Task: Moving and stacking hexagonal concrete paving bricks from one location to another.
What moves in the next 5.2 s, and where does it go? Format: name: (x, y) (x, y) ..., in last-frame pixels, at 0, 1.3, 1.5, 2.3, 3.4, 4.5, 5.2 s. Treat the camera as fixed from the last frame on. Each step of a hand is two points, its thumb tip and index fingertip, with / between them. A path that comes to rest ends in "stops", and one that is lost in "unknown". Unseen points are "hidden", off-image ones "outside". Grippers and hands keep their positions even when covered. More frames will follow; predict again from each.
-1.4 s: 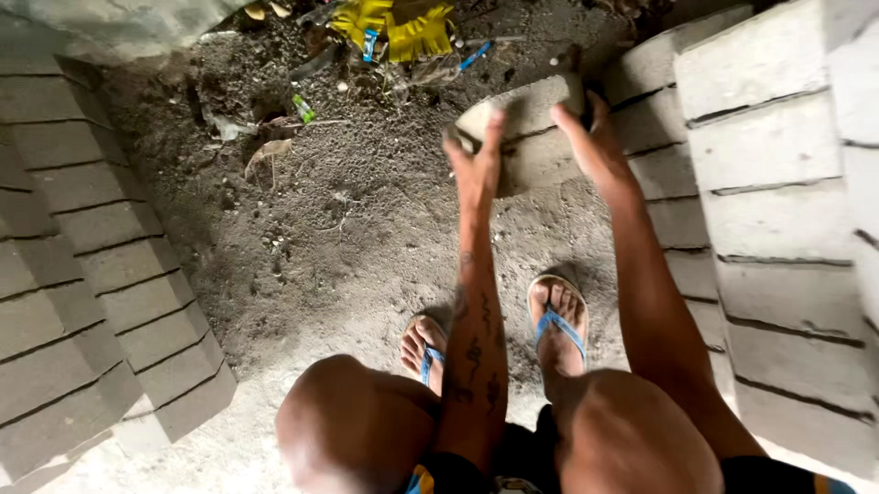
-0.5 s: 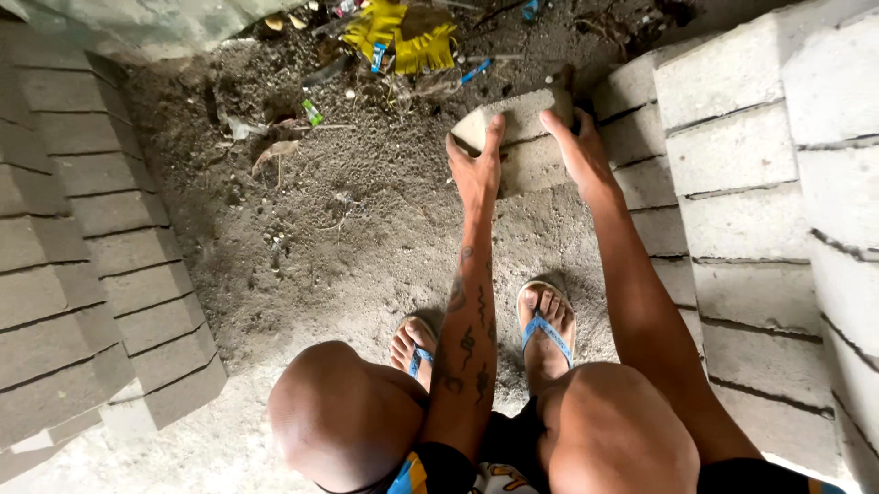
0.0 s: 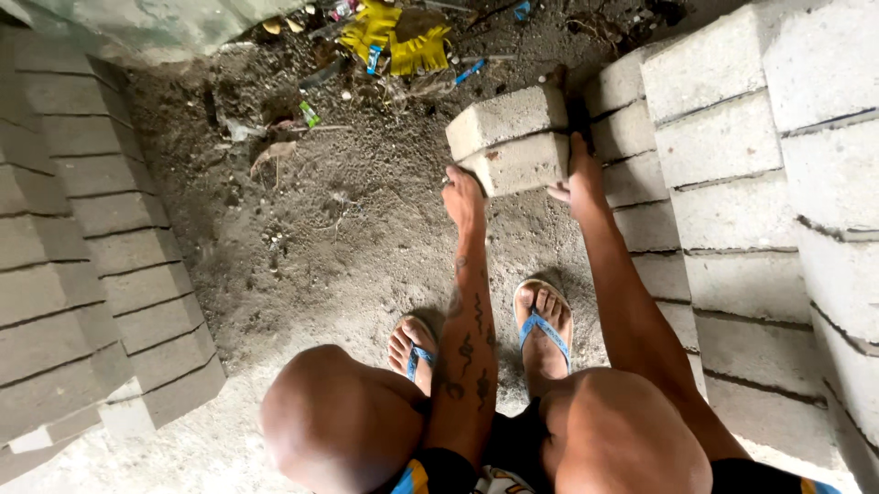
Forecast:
chipped hexagonal concrete paving brick: (516, 163) hidden hidden hidden hidden outside outside

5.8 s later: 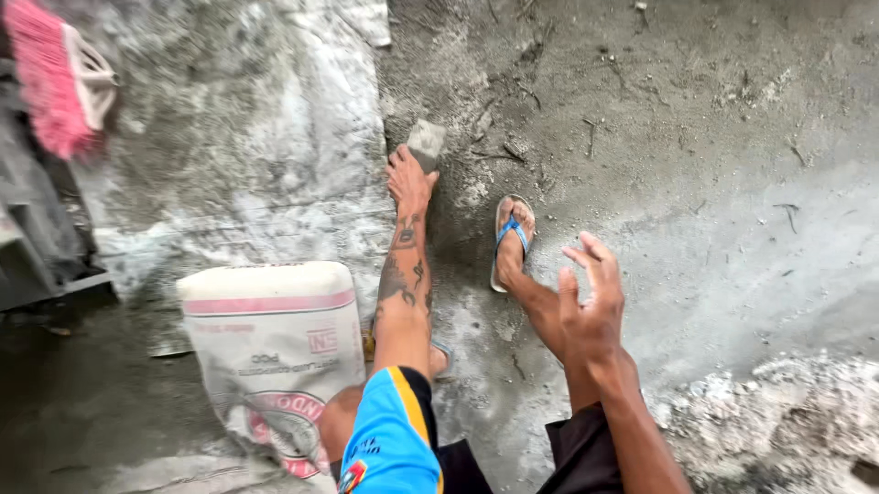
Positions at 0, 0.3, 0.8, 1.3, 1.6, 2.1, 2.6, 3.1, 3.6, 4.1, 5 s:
chipped hexagonal concrete paving brick: (423, 148) (422, 154) (422, 154) (422, 154) (422, 154) (422, 154) (422, 154) (427, 144) (466, 192) outside hidden
left hand: (430, 173)/(395, 146) (417, 185)/(374, 176) (452, 358)/(457, 334) (453, 338)/(441, 313) (455, 353)/(473, 345) (507, 368)/(481, 324) (443, 193)/(398, 168) (441, 176)/(401, 145) (469, 194)/(400, 201) unknown
right hand: (564, 271)/(564, 251) (519, 273)/(501, 275) (436, 345)/(420, 303) (523, 308)/(470, 299) (460, 370)/(450, 332) (501, 305)/(467, 316) (509, 244)/(497, 241) (483, 179)/(477, 191) (522, 154)/(511, 181) outside unknown

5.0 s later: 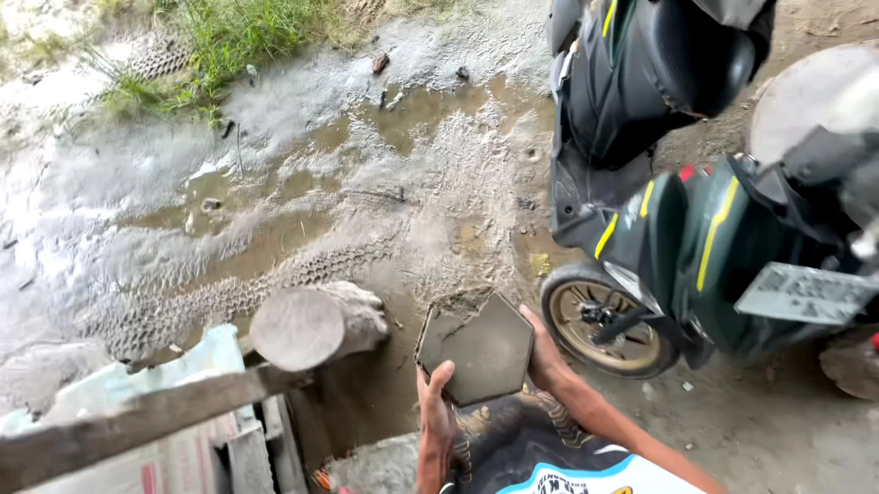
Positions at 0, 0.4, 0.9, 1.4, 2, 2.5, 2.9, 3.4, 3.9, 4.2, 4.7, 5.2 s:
chipped hexagonal concrete paving brick: (475, 346) (403, 146) outside outside outside outside outside outside outside outside outside outside
left hand: (450, 366)/(438, 343) (377, 153)/(376, 155) outside outside outside outside outside outside outside outside outside outside
right hand: (524, 307)/(509, 323) (452, 119)/(437, 136) outside outside outside outside outside outside outside outside outside outside

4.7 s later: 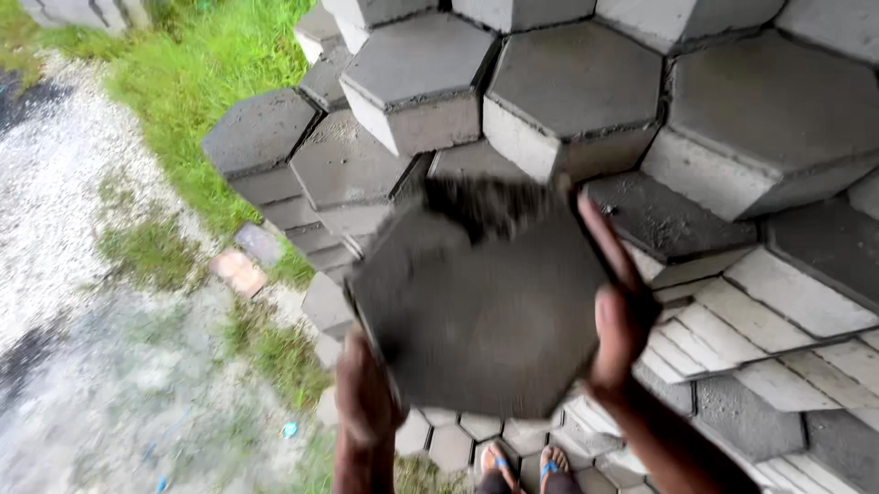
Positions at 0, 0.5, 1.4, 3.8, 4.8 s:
chipped hexagonal concrete paving brick: (474, 295) (389, 78) (387, 12) hidden hidden
left hand: (351, 334)/(400, 283) (296, 71)/(347, 66) outside outside/(665, 450) outside
right hand: (610, 285)/(589, 215) (487, 15)/outside (387, 75)/outside (738, 432)/(647, 374) outside

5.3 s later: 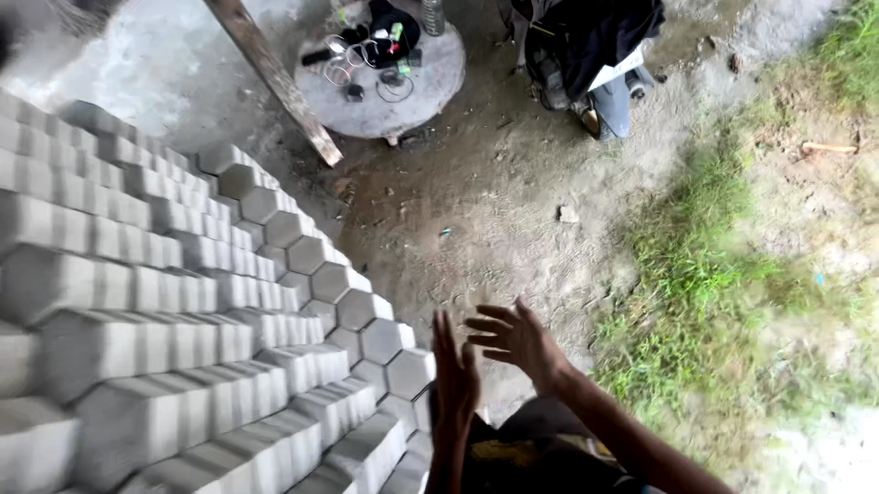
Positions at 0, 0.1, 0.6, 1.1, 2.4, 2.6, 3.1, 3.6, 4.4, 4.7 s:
left hand: (469, 349)/(447, 317) (478, 341)/(459, 311) (645, 279)/(647, 252) (690, 170)/(689, 149) outside outside outside outside outside outside
right hand: (527, 305)/(477, 315) (528, 300)/(485, 313) (651, 281)/(614, 290) (730, 138)/(684, 156) outside outside outside outside outside outside

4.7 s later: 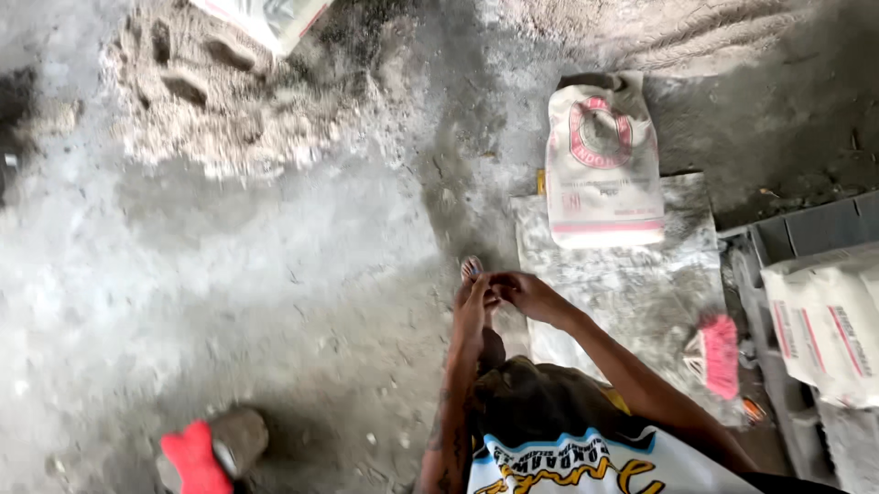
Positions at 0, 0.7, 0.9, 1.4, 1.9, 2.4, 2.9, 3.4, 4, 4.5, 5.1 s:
left hand: (485, 276)/(493, 289) outside outside outside outside outside outside outside outside outside outside
right hand: (492, 290)/(485, 286) outside outside outside outside outside outside outside outside outside outside

